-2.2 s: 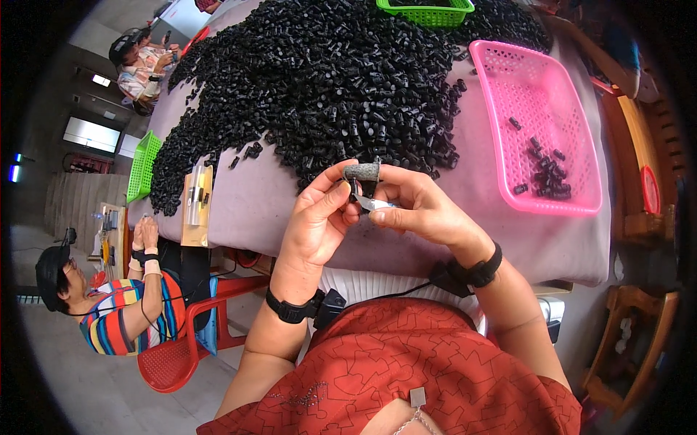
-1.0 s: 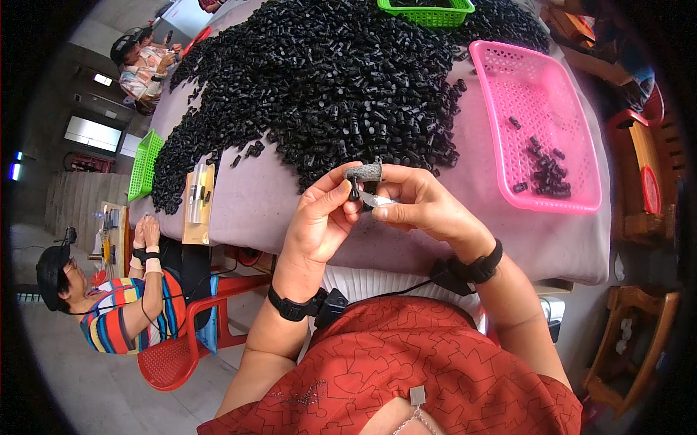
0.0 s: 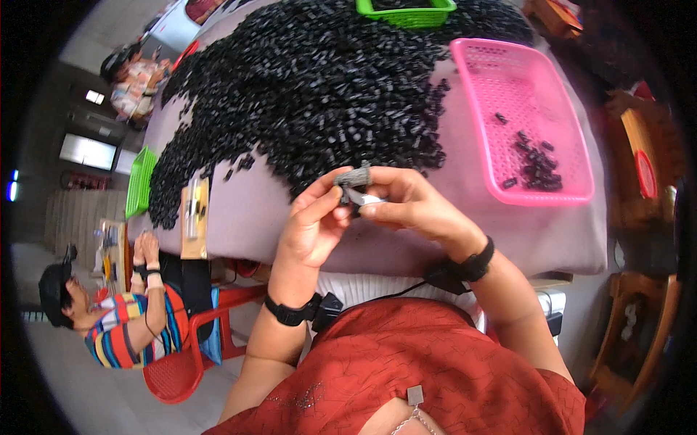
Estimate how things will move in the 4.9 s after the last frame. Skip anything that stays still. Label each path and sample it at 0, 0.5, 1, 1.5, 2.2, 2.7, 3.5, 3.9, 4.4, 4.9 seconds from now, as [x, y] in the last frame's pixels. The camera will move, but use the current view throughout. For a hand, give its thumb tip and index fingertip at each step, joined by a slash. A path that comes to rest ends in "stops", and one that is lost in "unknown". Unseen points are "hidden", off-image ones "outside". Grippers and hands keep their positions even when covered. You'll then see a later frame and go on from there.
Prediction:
small trimming knife with blue handle: [370, 200] [400, 189] [399, 171] [399, 177] [377, 176] [365, 201] [365, 203] [368, 197] stops
small black plastic cylinder: hidden hidden hidden [330, 208] [331, 186] [342, 183] [342, 192] [345, 199] stops
left hand: [334, 188]/[345, 167] [468, 127]/[470, 96] [293, 176]/[299, 168] [331, 214]/[326, 202] [327, 195]/[327, 185] [330, 184]/[336, 174] [328, 192]/[337, 184] [333, 197]/[344, 190] stops
right hand: [365, 208]/[343, 186] [386, 158]/[382, 161] [387, 150]/[383, 153] [387, 155]/[383, 158] [369, 176]/[363, 171] [356, 211]/[347, 188] [360, 212]/[339, 185] [361, 204]/[345, 194] [361, 214]/[343, 193] [361, 212]/[343, 191]

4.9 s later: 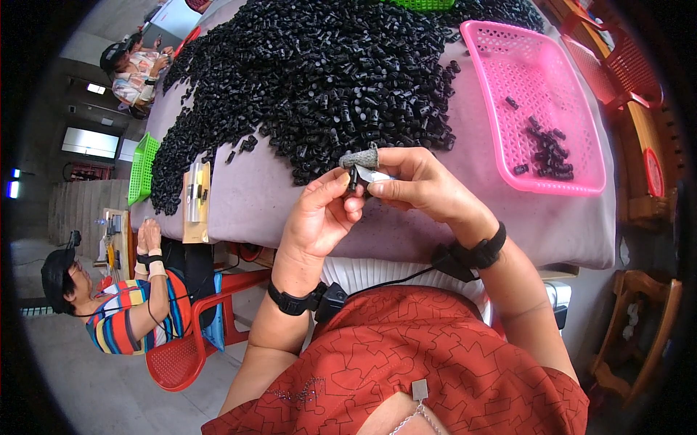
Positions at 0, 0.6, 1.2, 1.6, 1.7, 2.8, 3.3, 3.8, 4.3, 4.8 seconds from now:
small trimming knife with blue handle: [377, 177] [382, 164] [397, 157] [409, 152] [408, 152] [382, 155] [373, 176] [373, 180] [373, 183] [376, 173]
left hand: [339, 175]/[352, 173] [341, 167]/[354, 162] [478, 105]/[480, 86] [293, 160]/[290, 150] [296, 166]/[290, 155] [341, 166]/[340, 159] [332, 152]/[346, 154] [335, 151]/[351, 154] [338, 154]/[351, 162] [337, 157]/[351, 161]
right hand: [370, 191]/[351, 169] [376, 170]/[361, 159] [396, 137]/[390, 142] [398, 130]/[393, 132] [398, 131]/[392, 134] [377, 155]/[367, 146] [367, 186]/[350, 155] [366, 192]/[348, 157] [368, 191]/[350, 165] [369, 181]/[350, 163]

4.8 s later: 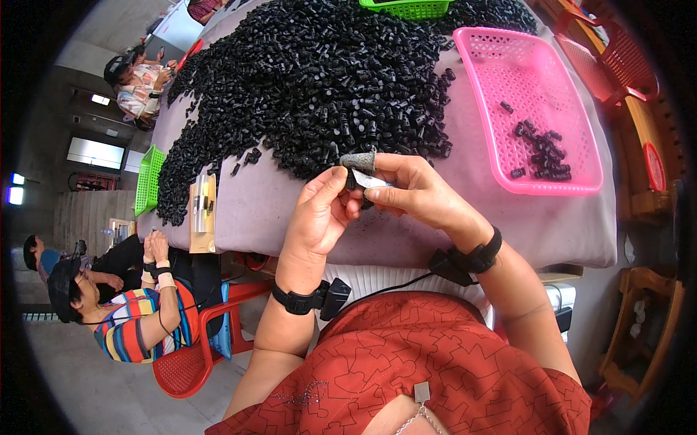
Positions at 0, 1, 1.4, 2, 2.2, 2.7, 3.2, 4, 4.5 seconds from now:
small trimming knife with blue handle: [375, 183] [383, 167] [372, 192] [373, 191] [373, 190] [376, 183] [375, 188] [412, 178] [406, 160]
small black plastic cylinder: [351, 179] [339, 171] [348, 175] [348, 178] [348, 179] [351, 181] [350, 183] [449, 113] hidden
left hand: [337, 168]/[351, 172] [326, 168]/[340, 154] [338, 169]/[341, 156] [335, 175]/[344, 158] [336, 174]/[344, 158] [341, 174]/[347, 159] [340, 177]/[346, 158] [432, 118]/[436, 101] [299, 157]/[303, 144]
right hand: [368, 190]/[350, 174] [374, 172]/[366, 168] [365, 201]/[351, 177] [367, 199]/[349, 180] [367, 196]/[347, 177] [368, 190]/[351, 181] [368, 197]/[347, 177] [403, 148]/[399, 136] [396, 137]/[386, 138]

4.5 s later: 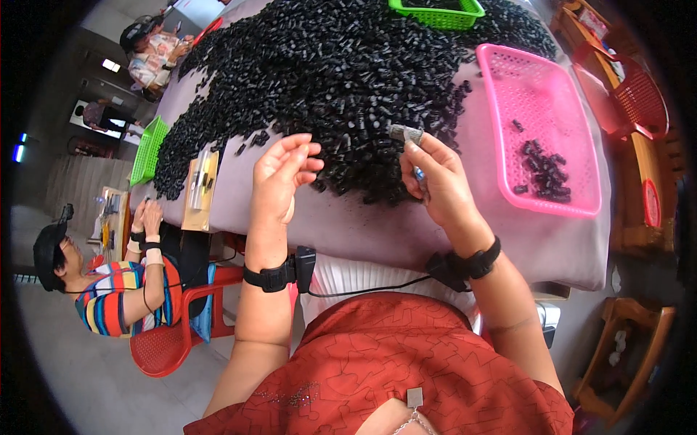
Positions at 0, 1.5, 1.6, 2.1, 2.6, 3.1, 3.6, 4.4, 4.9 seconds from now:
small trimming knife with blue handle: [416, 166] [376, 195] [375, 198] [377, 197] [383, 188] [380, 198] [380, 201] [407, 176] [421, 163]
left hand: [310, 148]/[315, 136] [345, 180]/[354, 170] [345, 181]/[352, 173] [343, 179]/[355, 166] [350, 183]/[358, 170] [346, 181]/[352, 168] [345, 181]/[352, 168] [495, 130]/[501, 114] [322, 126]/[325, 115]
right hand: [409, 143]/[399, 142] [369, 203]/[356, 172] [369, 206]/[356, 178] [371, 203]/[356, 185] [377, 193]/[365, 193] [375, 203]/[356, 186] [375, 206]/[359, 191] [423, 146]/[415, 139] [413, 144]/[409, 141]

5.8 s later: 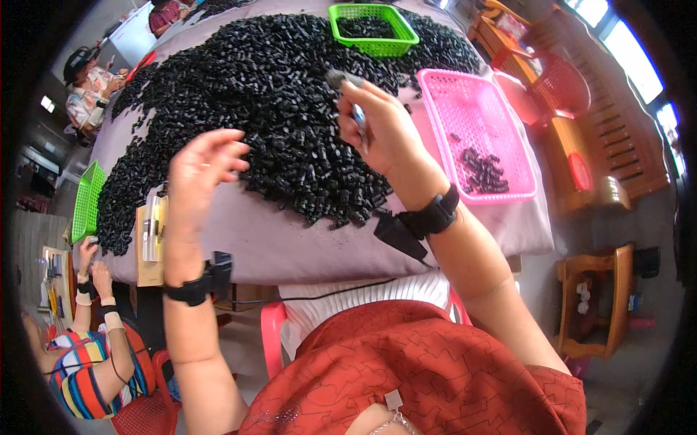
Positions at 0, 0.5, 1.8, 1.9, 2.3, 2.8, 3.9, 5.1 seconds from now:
small trimming knife with blue handle: [357, 111] [390, 129] [363, 153] [363, 152] [364, 150] [365, 151] [366, 147] [362, 152]
left hand: [234, 143]/[239, 132] [328, 141]/[327, 126] [340, 136]/[347, 132] [341, 137]/[348, 132] [342, 136]/[350, 130] [344, 136]/[353, 129] [335, 132]/[342, 122] [338, 137]/[345, 126]
right hand: [346, 87]/[343, 95] [382, 108]/[378, 110] [363, 155]/[344, 136] [363, 154]/[344, 137] [363, 155]/[345, 139] [365, 155]/[345, 138] [366, 146]/[351, 132] [361, 152]/[342, 135]

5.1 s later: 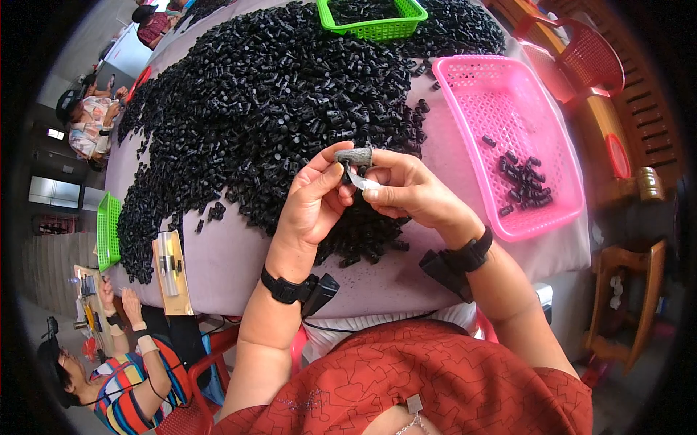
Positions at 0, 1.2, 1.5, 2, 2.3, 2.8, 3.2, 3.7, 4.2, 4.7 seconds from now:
small trimming knife with blue handle: [368, 185] [371, 184] [372, 193] [373, 185] [372, 189] [374, 185] [372, 194] [372, 184] [370, 194] [385, 171]
left hand: [338, 163]/[348, 144] [342, 170]/[352, 146] [340, 170]/[351, 145] [346, 171]/[355, 143] [344, 170]/[353, 143] [348, 173]/[360, 148] [344, 173]/[356, 144] [345, 172]/[358, 144] [345, 174]/[354, 144] [340, 158]/[346, 141]
right hand: [365, 188]/[342, 162] [369, 192]/[346, 170] [369, 200]/[345, 173] [371, 192]/[349, 175] [370, 197]/[349, 177] [372, 194]/[347, 175] [371, 207]/[345, 178] [370, 194]/[346, 178] [368, 205]/[340, 175] [372, 163]/[355, 156]

